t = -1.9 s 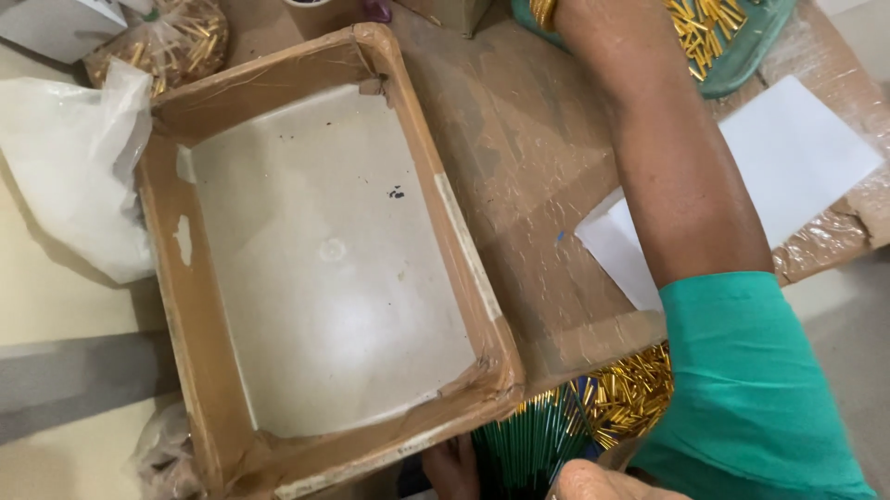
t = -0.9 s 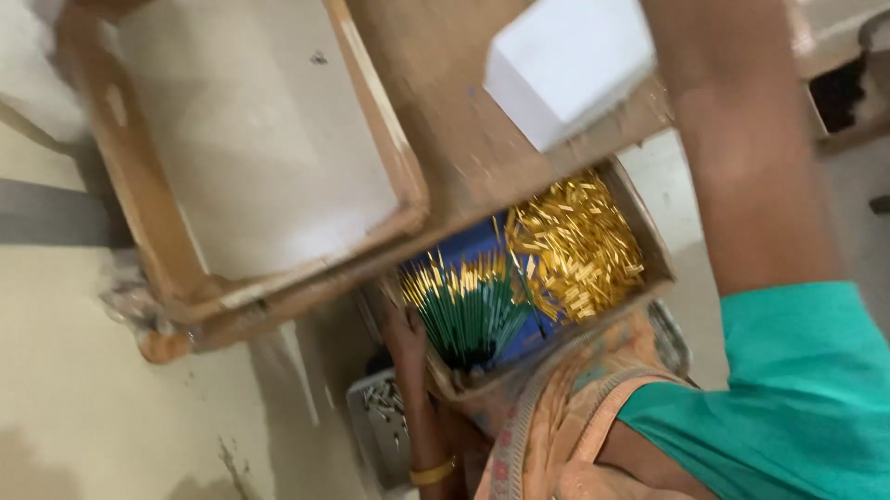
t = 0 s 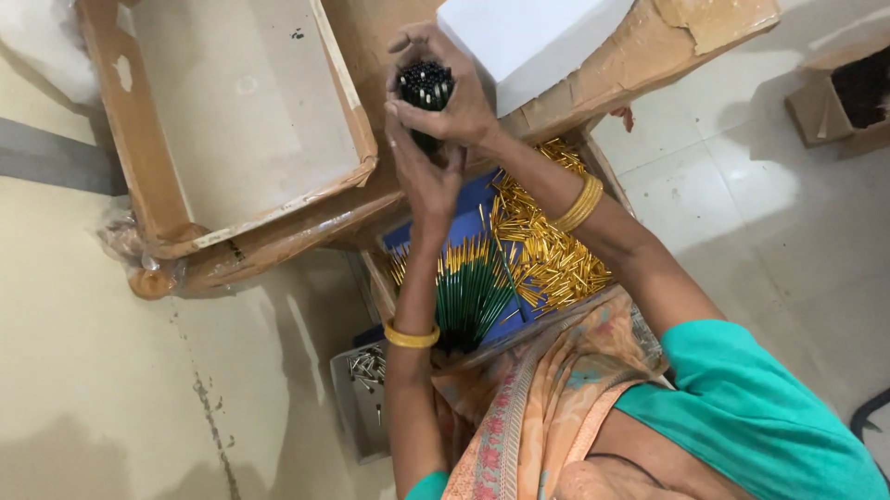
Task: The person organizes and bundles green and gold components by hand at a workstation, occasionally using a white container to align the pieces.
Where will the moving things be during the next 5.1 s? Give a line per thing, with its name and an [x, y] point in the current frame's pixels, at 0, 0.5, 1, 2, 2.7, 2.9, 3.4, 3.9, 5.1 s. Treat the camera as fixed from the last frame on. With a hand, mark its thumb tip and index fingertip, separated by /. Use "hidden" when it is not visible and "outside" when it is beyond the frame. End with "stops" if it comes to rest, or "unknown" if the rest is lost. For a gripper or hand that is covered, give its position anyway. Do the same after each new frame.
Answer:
bundle of green brush handles: [424, 97] [412, 100] [399, 101] [483, 320] [482, 282] stops
left hand: [462, 133]/[389, 99] [446, 130]/[404, 104] outside/[593, 464] [510, 336]/[517, 323] [497, 297]/[487, 280] [503, 295]/[494, 282] [498, 293]/[490, 282] [503, 292]/[494, 280] [501, 287]/[496, 277]
right hand: [390, 100]/[393, 43] [383, 120]/[394, 75] [386, 113]/[395, 92] [482, 321]/[455, 295] [496, 271]/[490, 274] [503, 283]/[501, 284] [521, 267]/[507, 261] [510, 295]/[518, 294] [514, 308]/[513, 297]

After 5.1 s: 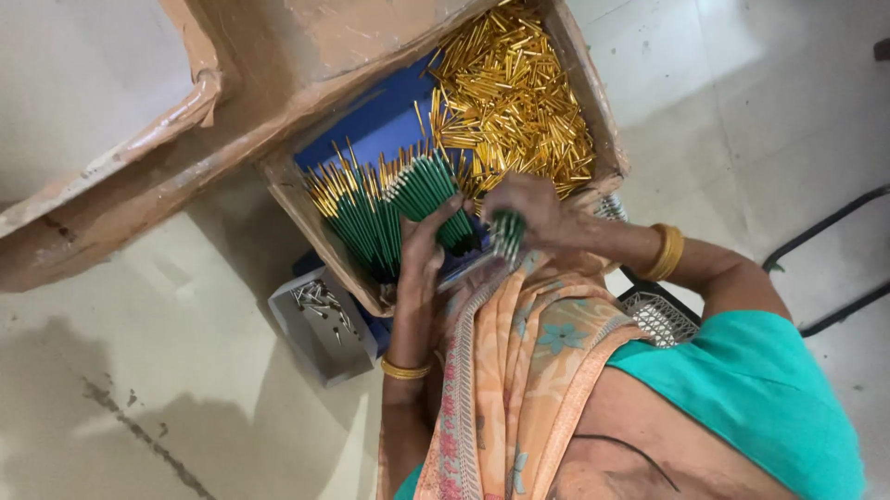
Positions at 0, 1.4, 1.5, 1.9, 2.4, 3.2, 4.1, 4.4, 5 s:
bundle of green brush handles: [442, 201] [458, 196] [453, 201] [454, 199] [461, 192] [454, 187] [458, 190] [459, 189] [453, 214]
left hand: [460, 201]/[453, 187] [466, 221]/[456, 203] [462, 221]/[454, 207] [459, 212]/[442, 193] [461, 204]/[420, 210] [465, 208]/[457, 196] [464, 215]/[451, 208] [466, 215]/[454, 201] [458, 215]/[448, 196]
right hand: [477, 229]/[476, 218] [463, 206]/[463, 194] [464, 206]/[465, 188] [470, 223]/[482, 179] [473, 209]/[472, 192] [470, 192]/[467, 186] [467, 208]/[474, 183] [468, 201]/[473, 186] [477, 206]/[471, 191]

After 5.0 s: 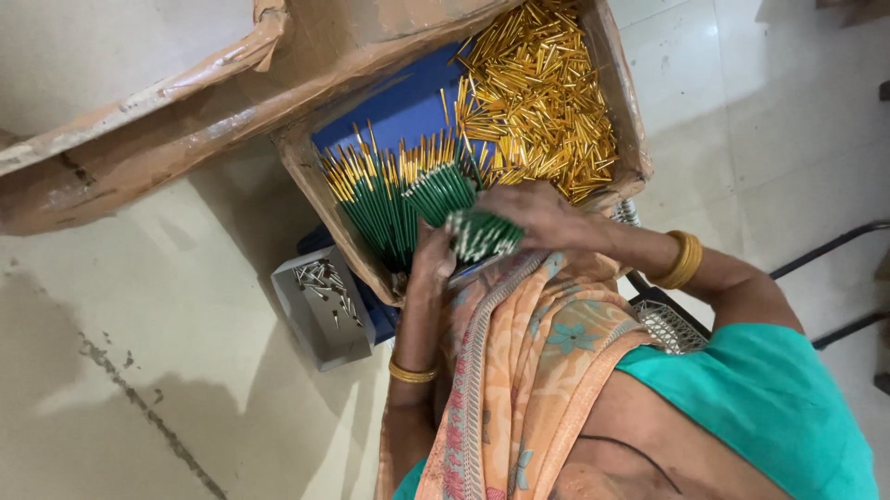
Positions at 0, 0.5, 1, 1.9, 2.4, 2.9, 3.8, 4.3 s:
bundle of green brush handles: [463, 215] [472, 188] [467, 192] [480, 185] [487, 175] [493, 182] outside outside
left hand: [467, 217]/[458, 198] [475, 221]/[471, 196] [471, 211]/[467, 199] [462, 206]/[464, 180] [463, 200]/[467, 175] [463, 195]/[462, 157] outside outside
right hand: [488, 208]/[483, 193] [480, 194]/[471, 171] [482, 211]/[475, 177] [479, 217]/[472, 182] [478, 205]/[470, 174] [483, 218]/[480, 179] outside [400, 23]/outside

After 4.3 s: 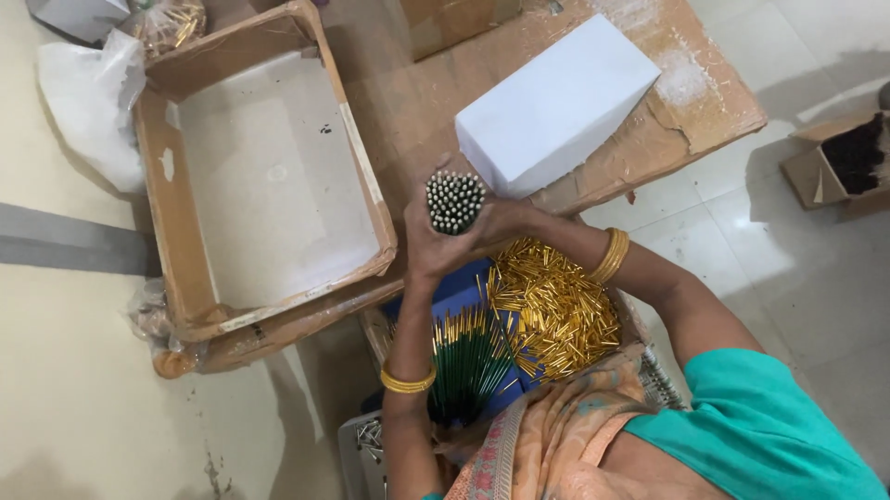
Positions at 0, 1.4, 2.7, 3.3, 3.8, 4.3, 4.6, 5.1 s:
bundle of green brush handles: [455, 206] [701, 112] [658, 117] [626, 154] [677, 145] [694, 130] [673, 104] [657, 133]
white rectangular box: [555, 107] [524, 102] [494, 74] [476, 98] [338, 102] [346, 124] [359, 125] [357, 123]
left hand: [494, 212]/[450, 161] [496, 117]/[452, 51] [469, 150]/[426, 114] [424, 172]/[418, 162] [392, 214]/[361, 217] [324, 227]/[312, 195] [317, 220]/[333, 178] [324, 217]/[297, 200]
right hand: [445, 250]/[426, 222] [725, 59]/[745, 62] [629, 95]/[653, 95] [590, 166]/[583, 146] [621, 157]/[614, 146] [662, 105]/[683, 100] [672, 90]/[693, 83] [627, 119]/[649, 118]

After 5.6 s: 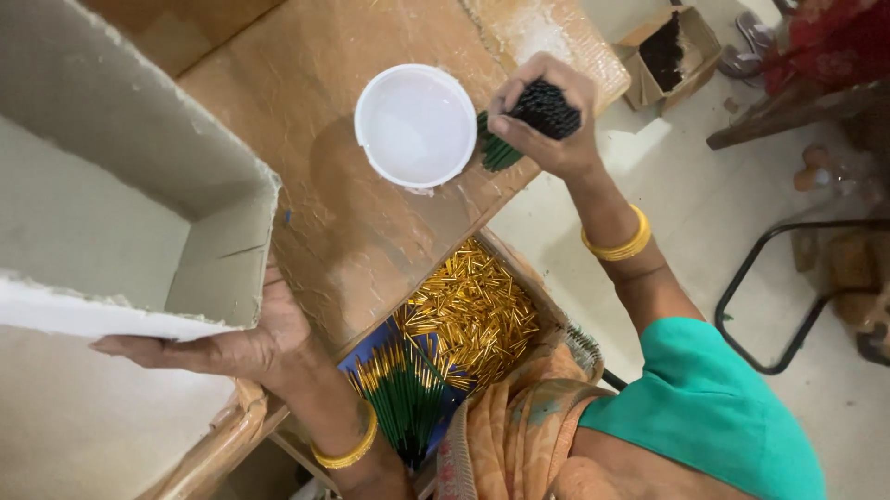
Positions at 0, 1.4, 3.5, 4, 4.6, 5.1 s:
bundle of green brush handles: [528, 119] [512, 95] [508, 39] [558, 54] [601, 68] [463, 388]
white rectangular box: [125, 194] [115, 171] [220, 124] [395, 89] [390, 114] [390, 114]
left hand: [168, 323]/[87, 325] [159, 293]/[143, 257] [272, 281]/[180, 303] [403, 218]/[308, 173] [452, 252]/[395, 227] [471, 394]/[490, 383]
right hand: [496, 122]/[509, 112] [480, 81]/[495, 72] [501, 2]/[520, 5] unknown

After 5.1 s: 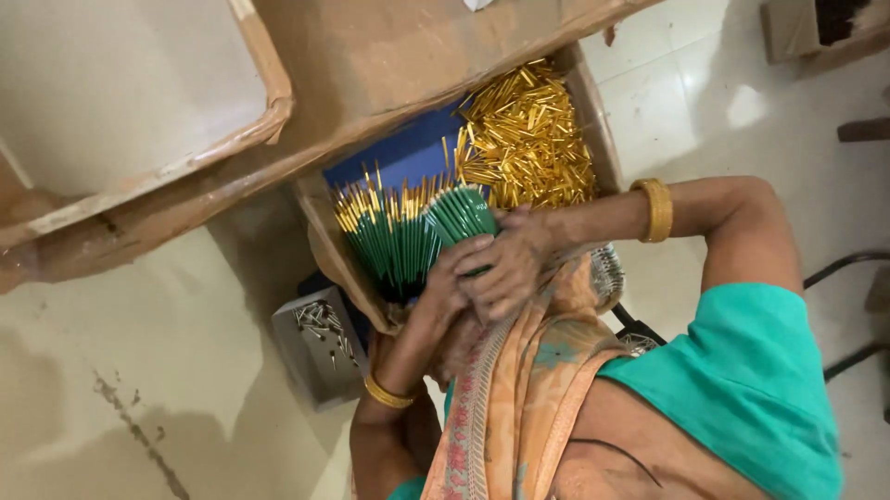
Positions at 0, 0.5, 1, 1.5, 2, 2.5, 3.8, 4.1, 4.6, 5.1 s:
bundle of green brush handles: [464, 229] [429, 255] [398, 242] [402, 248] [415, 263] [378, 248] [393, 259] [383, 252] [425, 258] [383, 255]
left hand: [466, 242]/[489, 240] [456, 272]/[450, 263] [437, 250]/[431, 237] [440, 255]/[435, 245] [426, 261]/[415, 254] [415, 251]/[404, 237] [427, 259]/[407, 250] [425, 251]/[420, 245] [433, 261]/[422, 252] [419, 258]/[408, 250]
right hand: [488, 309]/[479, 297] [449, 170]/[432, 159] [461, 160]/[455, 161] [467, 164]/[466, 168] [433, 169]/[447, 170] [433, 139]/[433, 134] [436, 145]/[440, 135] [430, 169]/[431, 171] [441, 184]/[437, 183] [424, 172]/[422, 166]

